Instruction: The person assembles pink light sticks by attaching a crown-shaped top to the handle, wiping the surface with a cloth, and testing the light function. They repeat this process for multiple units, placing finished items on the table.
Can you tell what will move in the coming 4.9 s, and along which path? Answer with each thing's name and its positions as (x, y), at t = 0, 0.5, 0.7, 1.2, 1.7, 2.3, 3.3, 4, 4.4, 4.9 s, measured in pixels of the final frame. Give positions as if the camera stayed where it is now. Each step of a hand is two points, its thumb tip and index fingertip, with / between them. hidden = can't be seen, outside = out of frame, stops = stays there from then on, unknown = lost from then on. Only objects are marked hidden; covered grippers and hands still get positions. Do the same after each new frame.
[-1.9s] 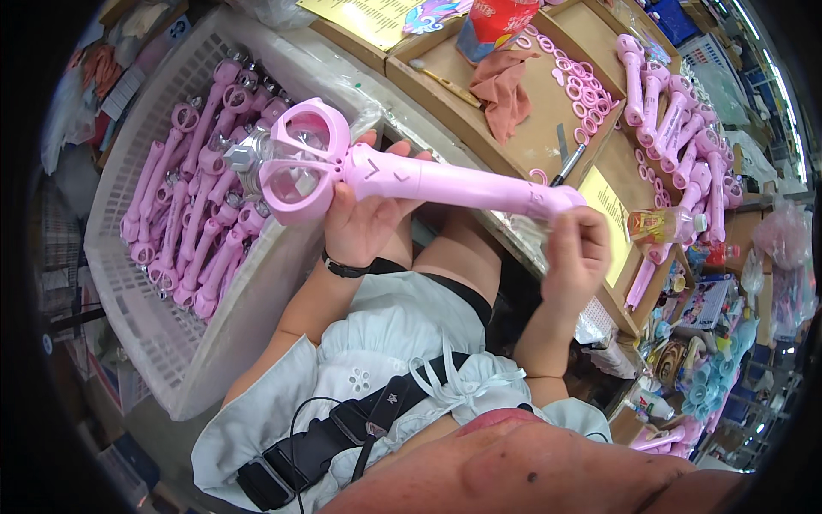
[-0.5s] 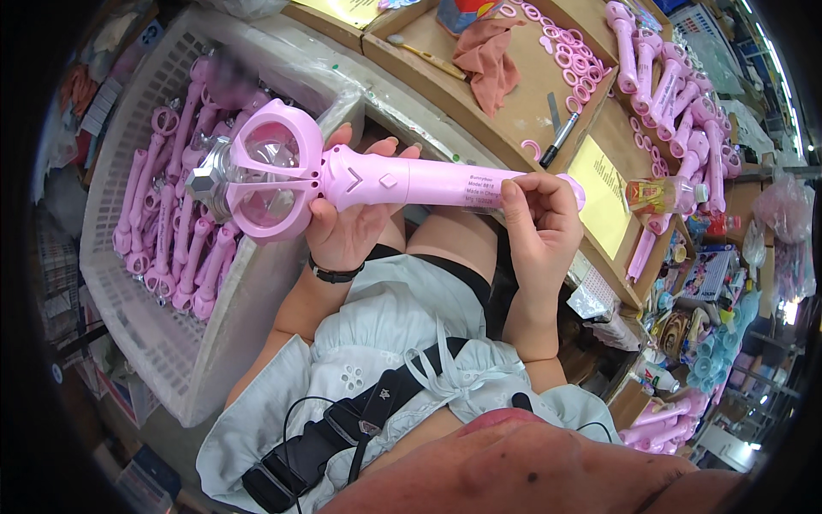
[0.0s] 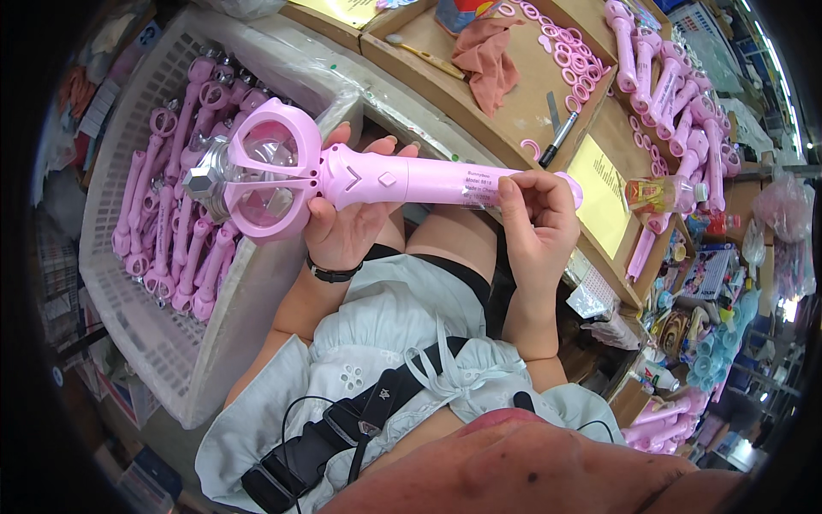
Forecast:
pink light stick with silver crown: (391, 181) (391, 180) (391, 179) (390, 184) (384, 138) (447, 95) (437, 109) (414, 144) (416, 149) (396, 132)
clear printed label sticker: (482, 188) (481, 187) (480, 187) (476, 186) (448, 217) (446, 175) (439, 179) (427, 221) (430, 220) (418, 216)
right hand: (503, 184)/(514, 181) (501, 183)/(512, 179) (499, 184)/(510, 180) (486, 188)/(522, 171) (462, 265)/(462, 218) (417, 255)/(426, 217) (417, 253)/(429, 220) (416, 283)/(421, 250) (420, 286)/(423, 252) (420, 292)/(421, 252)

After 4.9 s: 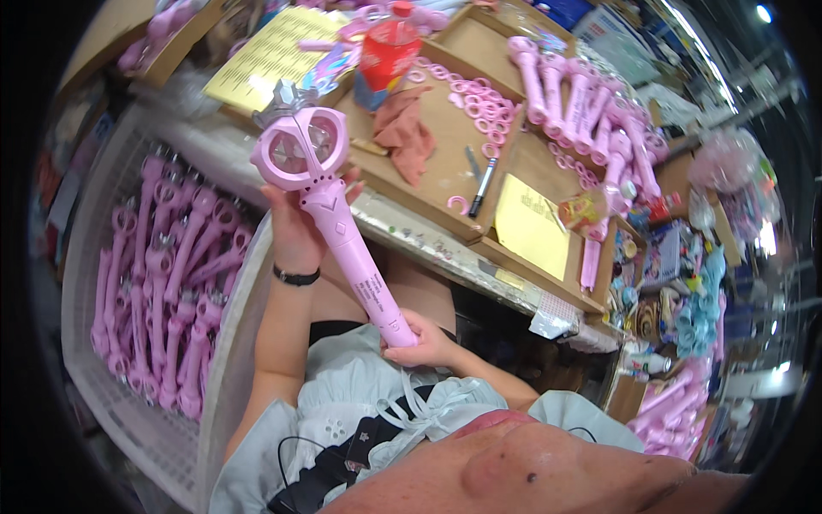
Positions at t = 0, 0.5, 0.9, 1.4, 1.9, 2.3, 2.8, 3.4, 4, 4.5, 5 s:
pink light stick with silver crown: (334, 218) (596, 77) (603, 98) (580, 100) (604, 108) stops
pink light stick with silver crown: hidden hidden hidden hidden (202, 358) (171, 361) (139, 274) (395, 217) (410, 219) (412, 197) (271, 247)
salmon wiping cloth: (405, 131) (405, 131) (405, 131) (405, 131) (405, 131) (405, 131) (448, 96) (387, 218) (424, 198) (363, 295) (405, 304)
left hand: (264, 187)/(317, 154) (273, 276)/(280, 264) (276, 307)/(281, 298) (222, 317)/(230, 303) (194, 340)/(212, 352) (159, 377)/(160, 373) (218, 352)/(173, 318) (379, 318)/(364, 259) (310, 279)/(332, 269) (321, 267)/(343, 253) (199, 239)/(244, 200)
right hand: (388, 355)/(381, 319) (573, 92)/(572, 98) (586, 116)/(592, 123) (598, 114)/(605, 119) (580, 152)/(586, 144) (453, 141)/(457, 130) (491, 112)/(489, 109) (390, 205)/(383, 200) (423, 164)/(413, 185) (340, 300)/(355, 265) (392, 291)/(388, 278)

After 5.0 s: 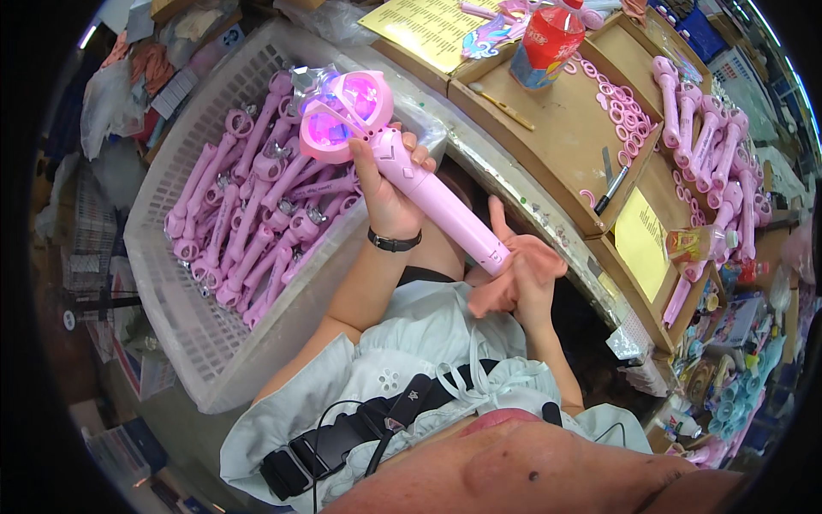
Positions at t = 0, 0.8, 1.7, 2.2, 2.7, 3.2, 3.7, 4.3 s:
pink light stick with silver crown: (411, 177) (416, 171) (472, 246) (476, 246) (479, 249) (475, 255) (477, 240) (471, 242)
salmon wiping cloth: (516, 272) (485, 299) (555, 212) (544, 233) (564, 240) (569, 248) (550, 262) (526, 262)
left hand: (342, 147)/(398, 126) (360, 158)/(425, 132) (497, 278)/(485, 198) (480, 274)/(498, 218) (485, 224)/(504, 210) (495, 258)/(495, 207) (482, 209)/(491, 202) (469, 191)/(508, 227)
right hand: (508, 257)/(506, 244) (485, 276)/(473, 268) (572, 174)/(548, 166) (538, 209)/(526, 193) (517, 226)/(554, 192) (542, 206)/(556, 169) (535, 231)/(520, 210) (497, 244)/(516, 220)

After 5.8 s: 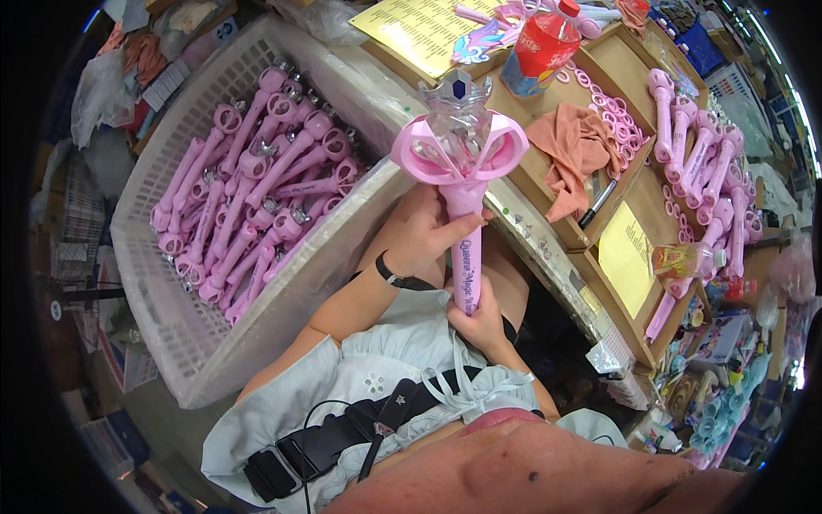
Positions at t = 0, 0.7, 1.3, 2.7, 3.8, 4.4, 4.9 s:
pink light stick with silver crown: (465, 212) (469, 228) (470, 240) (408, 181) (399, 205) (409, 206) (411, 205)
left hand: (471, 218)/(471, 175) (456, 211)/(437, 152) (417, 219)/(467, 164) (339, 156)/(382, 125) (373, 169)/(389, 156) (388, 171)/(398, 157) (391, 171)/(401, 157)
right hand: (451, 307)/(462, 277) (465, 308)/(483, 278) (497, 332)/(478, 298) (544, 272)/(493, 285) (624, 232)/(635, 220) (629, 223)/(636, 215) (630, 223)/(636, 216)

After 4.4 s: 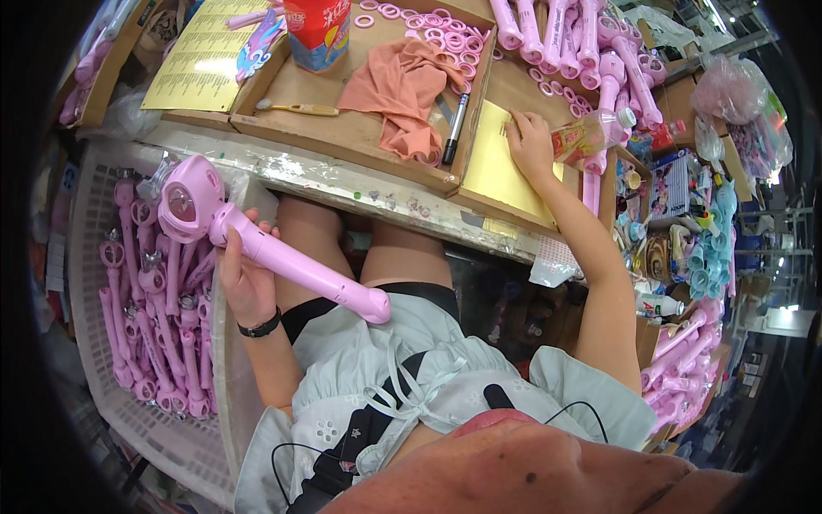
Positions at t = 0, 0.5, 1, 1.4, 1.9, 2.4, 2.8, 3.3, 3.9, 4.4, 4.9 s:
pink light stick with silver crown: (267, 249) (269, 248) (269, 248) (269, 248) (269, 248) (264, 249) (260, 249) (249, 236) (268, 260) stops
right hand: (508, 126)/(513, 114) (510, 126)/(512, 115) (513, 126)/(510, 111) (512, 127)/(515, 117) (514, 125)/(513, 110) (524, 119)/(527, 112) (541, 112)/(542, 105) (559, 122)/(560, 119) (366, 226)/(370, 218) stops

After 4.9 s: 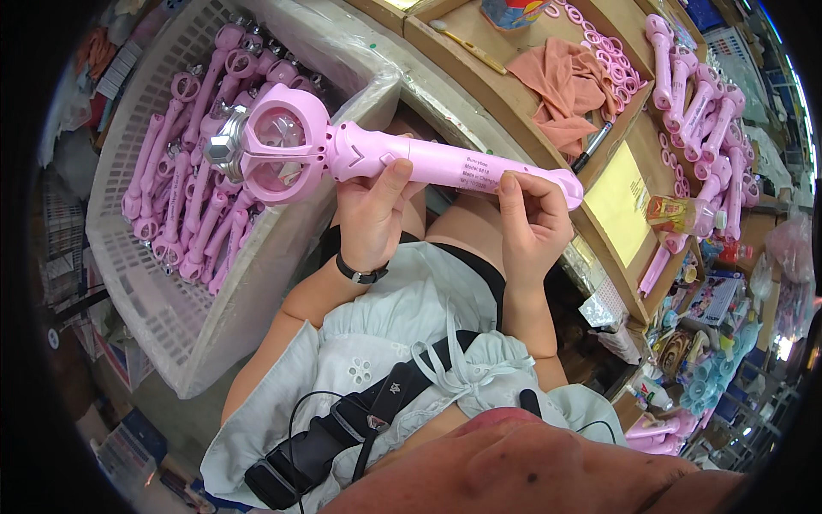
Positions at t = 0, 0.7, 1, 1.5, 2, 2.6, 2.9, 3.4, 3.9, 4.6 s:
pink light stick with silver crown: (396, 157) (395, 155) (394, 156) (387, 171) (419, 99) (458, 73) (479, 78) (437, 102) (707, 112) (738, 138)
clear printed label sticker: (479, 175) (478, 173) (478, 173) (478, 178) (469, 193) (458, 173) (473, 157) hidden hidden hidden
left hand: (394, 158)/(405, 136) (395, 157)/(405, 135) (394, 157)/(405, 135) (406, 184)/(381, 138) (421, 140)/(408, 56) (423, 98)/(478, 92) (464, 120)/(502, 134) (411, 150)/(484, 157) (459, 210)/(471, 191) (409, 238)/(407, 220)
right hand: (504, 181)/(508, 177) (502, 179)/(507, 175) (502, 179)/(506, 175) (487, 182)/(525, 166) (469, 233)/(480, 193) (425, 247)/(431, 212) (436, 231)/(447, 207) (427, 272)/(423, 242) (653, 172)/(654, 161) (721, 138)/(720, 143)

